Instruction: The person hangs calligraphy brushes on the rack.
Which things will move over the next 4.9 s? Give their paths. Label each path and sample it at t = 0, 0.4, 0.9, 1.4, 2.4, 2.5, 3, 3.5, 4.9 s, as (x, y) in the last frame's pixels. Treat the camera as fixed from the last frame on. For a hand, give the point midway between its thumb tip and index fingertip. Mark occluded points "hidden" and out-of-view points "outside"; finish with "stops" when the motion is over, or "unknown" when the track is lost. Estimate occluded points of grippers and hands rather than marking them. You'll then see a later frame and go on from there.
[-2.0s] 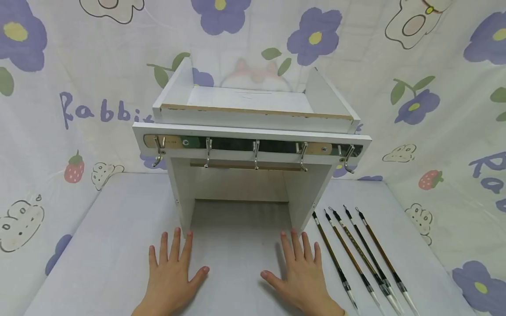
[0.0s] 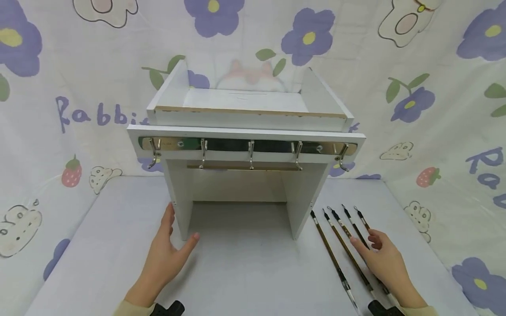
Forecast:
reddish-brown calligraphy brush: (379, 248) (379, 248) (379, 248) (386, 254) (393, 241) (391, 238) (380, 228) (377, 237) (365, 234)
left hand: (196, 213) (197, 211) (197, 210) (198, 200) (193, 197) stops
right hand: (355, 228) (367, 228) (373, 233) (375, 238) (379, 228) (378, 225) (369, 214) (364, 216) (354, 218)

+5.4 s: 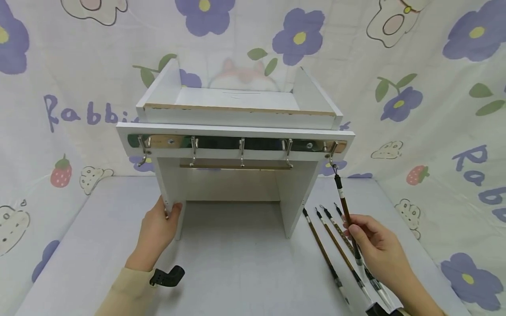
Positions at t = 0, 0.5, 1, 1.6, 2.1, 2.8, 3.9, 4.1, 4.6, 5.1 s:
reddish-brown calligraphy brush: (351, 231) (333, 227) (315, 210) (311, 209) stops
black calligraphy brush: (340, 213) (340, 213) (340, 213) (340, 213) (340, 213) (340, 213) (340, 213) (340, 213) (340, 213) (360, 249)
right hand: (343, 218) (326, 216) (309, 210) (304, 214) (305, 213) (331, 216) (351, 228) (353, 230) (355, 235) (352, 235)

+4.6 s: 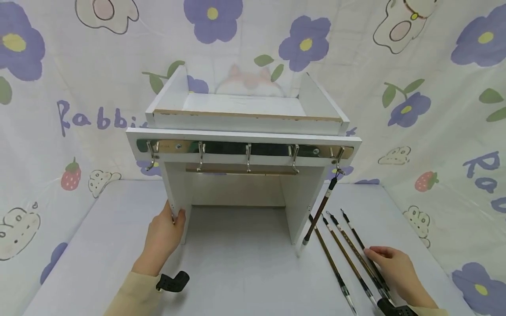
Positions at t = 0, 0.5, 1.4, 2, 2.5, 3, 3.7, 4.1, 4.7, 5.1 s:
black calligraphy brush: (368, 256) (368, 256) (368, 256) (368, 256) (368, 257) (368, 257) (370, 256) (371, 254) (381, 237) (382, 226)
right hand: (362, 241) (359, 242) (359, 242) (359, 242) (360, 242) (359, 242) (360, 243) (362, 242) (370, 228) (373, 217)

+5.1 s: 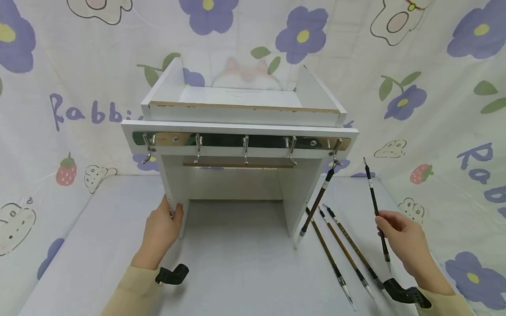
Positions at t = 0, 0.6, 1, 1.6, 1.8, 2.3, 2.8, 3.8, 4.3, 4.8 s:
black calligraphy brush: (378, 219) (382, 205) (373, 205) (347, 222) (339, 223) (332, 222) (332, 220) (335, 217) (329, 222) (305, 222)
right hand: (369, 209) (372, 203) (365, 206) (339, 214) (332, 215) (325, 214) (326, 213) (328, 211) (323, 217) (303, 223)

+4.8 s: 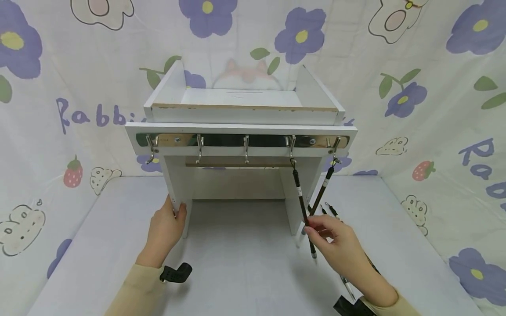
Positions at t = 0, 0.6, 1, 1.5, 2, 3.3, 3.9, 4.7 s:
black calligraphy brush: (306, 219) (287, 211) (286, 210) (281, 205) stops
golden-brown inscribed calligraphy brush: (334, 212) (334, 212) (334, 212) (334, 212) (334, 212) (334, 212) (334, 212) (358, 248)
right hand: (304, 221) (286, 216) (284, 217) (290, 216) (310, 219) (345, 223) (348, 228) (350, 234)

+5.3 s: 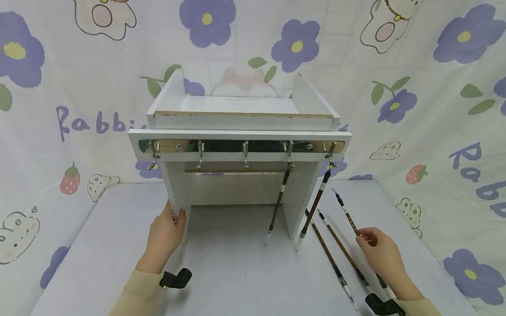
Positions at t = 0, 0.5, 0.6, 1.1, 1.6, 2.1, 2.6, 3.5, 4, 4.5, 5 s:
golden-brown inscribed calligraphy brush: (362, 241) (362, 224) (363, 223) (349, 225) (344, 225) (326, 226) (309, 223) (293, 219) stops
right hand: (351, 228) (354, 214) (354, 212) (344, 214) (338, 215) (320, 217) (304, 215) (288, 211) stops

